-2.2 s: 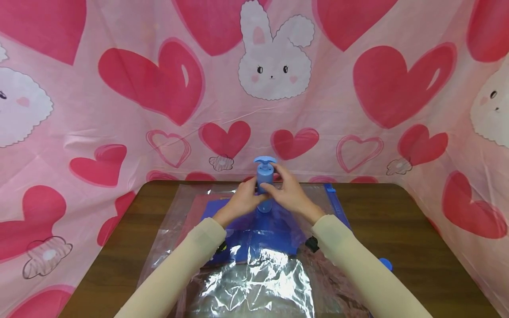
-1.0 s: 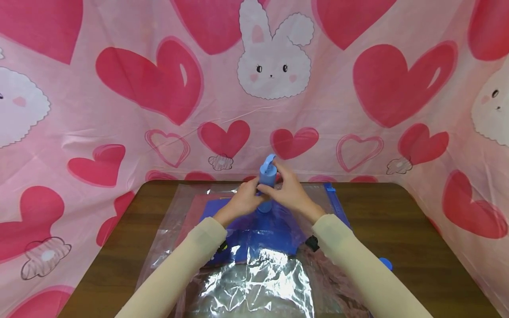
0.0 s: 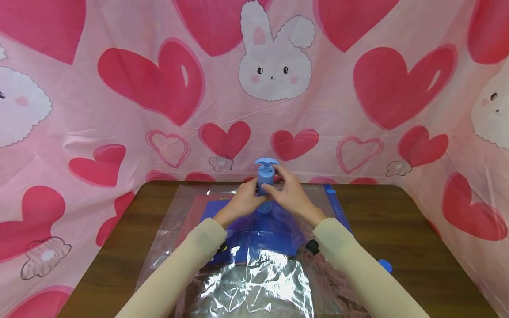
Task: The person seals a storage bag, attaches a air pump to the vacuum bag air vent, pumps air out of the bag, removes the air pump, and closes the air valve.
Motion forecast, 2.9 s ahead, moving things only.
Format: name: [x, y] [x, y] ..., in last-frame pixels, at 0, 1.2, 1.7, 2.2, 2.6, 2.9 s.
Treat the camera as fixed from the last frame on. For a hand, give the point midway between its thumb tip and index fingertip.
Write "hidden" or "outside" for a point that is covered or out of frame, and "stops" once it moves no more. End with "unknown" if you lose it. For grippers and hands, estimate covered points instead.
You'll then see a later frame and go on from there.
right hand: [263, 176] [265, 169] [260, 162] [263, 154] [264, 123] unknown

